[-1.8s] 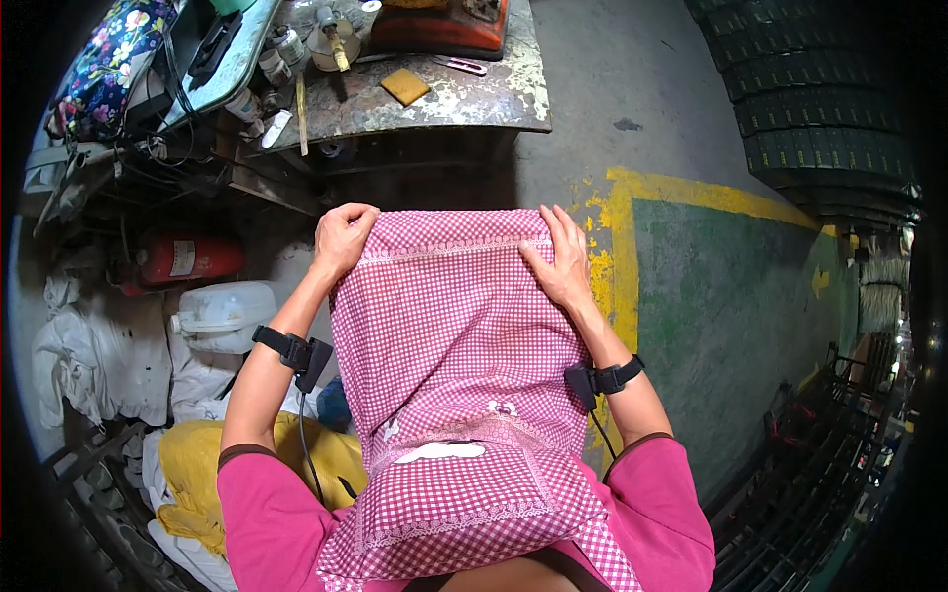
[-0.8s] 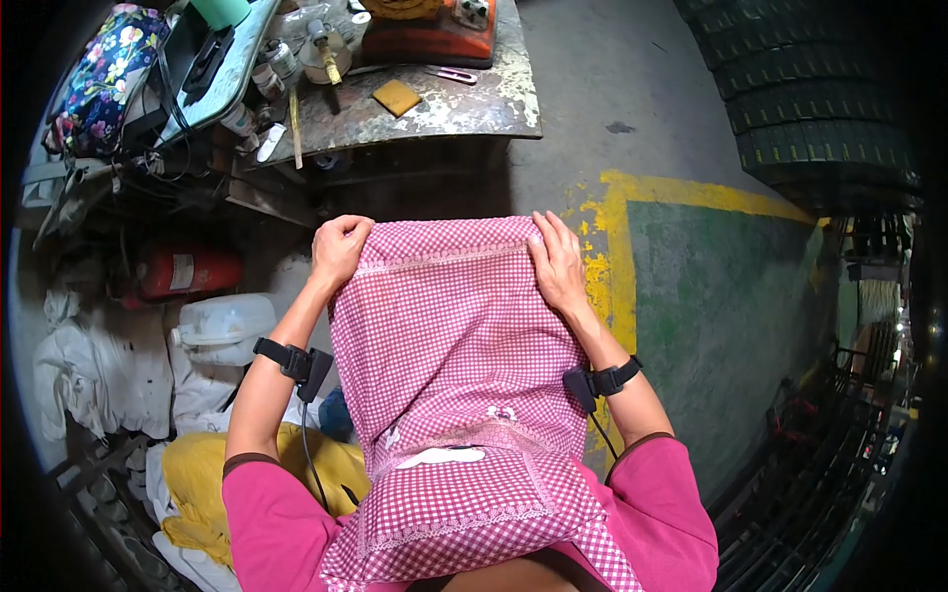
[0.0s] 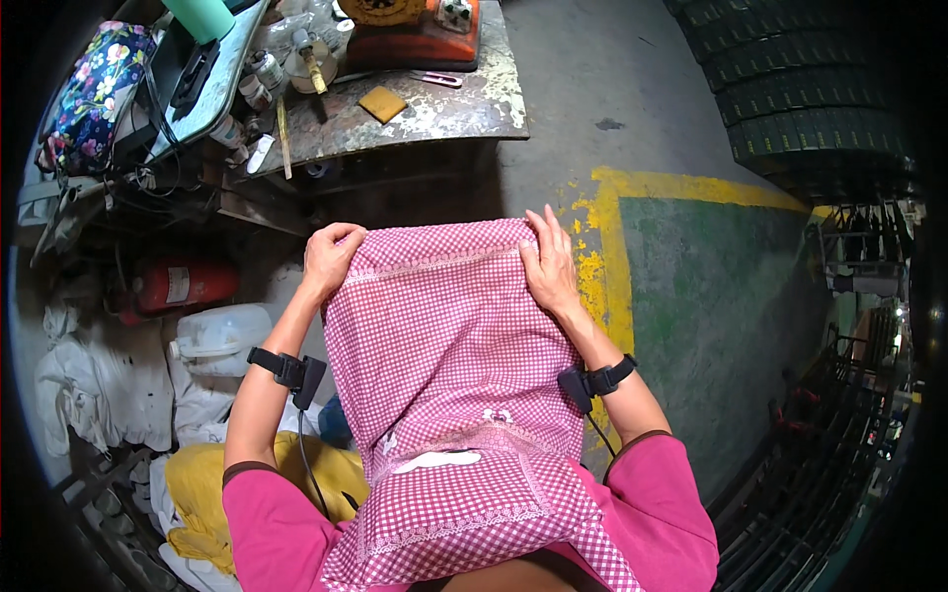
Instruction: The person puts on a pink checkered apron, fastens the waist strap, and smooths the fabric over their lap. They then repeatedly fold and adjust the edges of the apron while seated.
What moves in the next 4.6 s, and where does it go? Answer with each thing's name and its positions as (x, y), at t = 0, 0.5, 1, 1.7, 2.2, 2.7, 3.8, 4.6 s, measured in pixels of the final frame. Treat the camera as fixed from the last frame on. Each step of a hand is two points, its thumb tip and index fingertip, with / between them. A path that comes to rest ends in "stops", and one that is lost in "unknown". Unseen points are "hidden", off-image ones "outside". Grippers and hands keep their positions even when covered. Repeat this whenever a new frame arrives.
left hand: (360, 232)/(360, 232) (358, 232)/(358, 232) (357, 231)/(359, 233) (339, 231)/(347, 235) (343, 225)/(351, 232) (341, 225)/(349, 231) (419, 216)/(414, 223) (415, 213)/(405, 218)
right hand: (526, 243)/(532, 214) (523, 243)/(525, 222) (542, 229)/(539, 211) (497, 224)/(498, 216) (499, 217)/(500, 210) (499, 236)/(509, 212) (557, 250)/(567, 228) (552, 248)/(567, 228)

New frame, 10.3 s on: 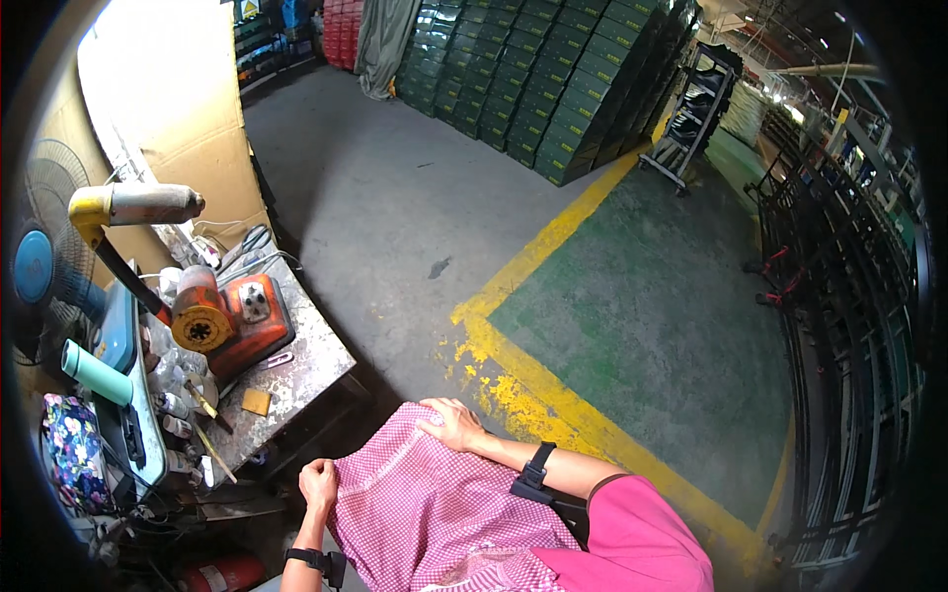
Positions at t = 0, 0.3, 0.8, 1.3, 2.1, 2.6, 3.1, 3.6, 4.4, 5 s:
left hand: (328, 462)/(329, 463) (327, 461)/(328, 462) (327, 462)/(328, 464) (326, 461)/(328, 463) (328, 462)/(329, 464) (328, 461)/(329, 462) (334, 458)/(335, 459) (326, 459)/(325, 461) (388, 416)/(391, 417) (397, 409)/(399, 412)

